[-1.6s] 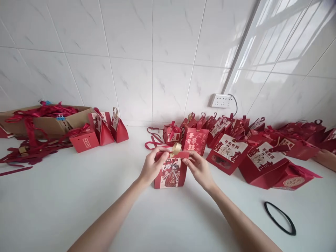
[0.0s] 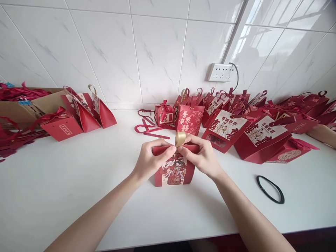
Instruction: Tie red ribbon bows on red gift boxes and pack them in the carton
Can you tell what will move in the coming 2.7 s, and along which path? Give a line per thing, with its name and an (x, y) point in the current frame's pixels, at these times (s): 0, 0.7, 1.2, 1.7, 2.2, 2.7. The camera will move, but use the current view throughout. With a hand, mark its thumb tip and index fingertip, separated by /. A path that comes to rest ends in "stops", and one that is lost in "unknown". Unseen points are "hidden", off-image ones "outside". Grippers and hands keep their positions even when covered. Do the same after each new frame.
red gift box with gold loop and traditional couple print: (174, 167) (179, 183) (180, 163) (181, 164) (179, 161) (176, 156)
left hand: (176, 149)/(173, 155) (191, 144)/(184, 152) (180, 147)/(182, 150) (180, 145)/(172, 153) (179, 136)/(173, 148) (174, 139)/(176, 127)
right hand: (179, 148)/(180, 151) (180, 158)/(184, 162) (184, 142)/(183, 145) (187, 143)/(185, 147) (188, 137)/(190, 134) (189, 141)/(183, 142)

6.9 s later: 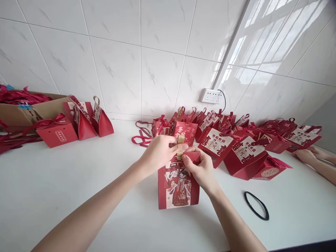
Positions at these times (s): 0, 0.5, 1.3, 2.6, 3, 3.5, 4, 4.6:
red gift box with gold loop and traditional couple print: (178, 183) (181, 181) (183, 176) (202, 188) (196, 187) outside hidden hidden
left hand: (191, 145)/(171, 153) (183, 152)/(181, 154) (186, 148)/(185, 150) (214, 199)/(208, 177) (193, 152)/(193, 155) unknown
right hand: (181, 155)/(185, 158) (185, 150)/(185, 155) (198, 144)/(193, 150) unknown

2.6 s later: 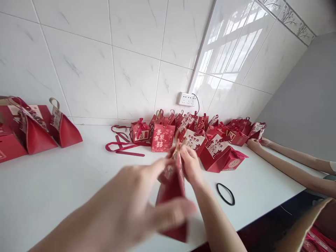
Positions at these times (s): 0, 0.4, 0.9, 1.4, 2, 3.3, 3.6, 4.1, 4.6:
red gift box with gold loop and traditional couple print: (173, 193) (170, 192) (262, 239) hidden outside outside outside hidden hidden
left hand: (182, 202)/(180, 180) (165, 157)/(168, 159) outside outside outside outside outside unknown

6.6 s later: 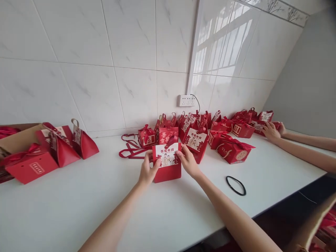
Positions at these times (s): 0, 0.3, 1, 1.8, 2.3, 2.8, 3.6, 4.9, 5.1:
left hand: (160, 158)/(156, 155) (160, 159)/(156, 155) (162, 159)/(164, 147) (167, 149)/(165, 149) (164, 146)/(159, 146) (167, 148)/(164, 149) (166, 147)/(162, 152) (162, 146)/(161, 154) (165, 148)/(164, 154)
right hand: (177, 151)/(175, 148) (172, 137)/(174, 133) (172, 149)/(177, 139) (172, 148)/(173, 145) (171, 145)/(169, 144) (174, 146)/(172, 147) stops

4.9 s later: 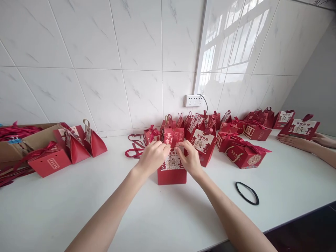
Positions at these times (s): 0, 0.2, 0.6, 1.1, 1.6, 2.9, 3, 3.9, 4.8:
left hand: (166, 147)/(165, 155) (169, 149)/(168, 154) (170, 149)/(170, 152) (172, 152)/(170, 149) (171, 149)/(168, 155) (172, 148)/(170, 155) (172, 148)/(170, 155) (175, 148)/(174, 143) (172, 149)/(172, 147)

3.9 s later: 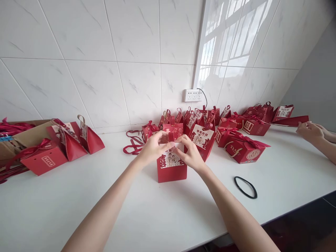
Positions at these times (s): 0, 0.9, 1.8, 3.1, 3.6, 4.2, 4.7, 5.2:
red window gift box with red loop and wedding couple print: (172, 163) (172, 164) (172, 164) (204, 179) (223, 194) (219, 224) hidden hidden
left hand: (174, 143)/(173, 139) (171, 144)/(171, 143) (172, 146)/(169, 147) (169, 132)/(177, 145) (197, 156)/(192, 153) (196, 156)/(189, 156) (227, 224)/(225, 232) (220, 232)/(224, 232)
right hand: (174, 147)/(174, 147) (174, 147)/(174, 147) (175, 143)/(175, 147) (190, 133)/(181, 139) unknown

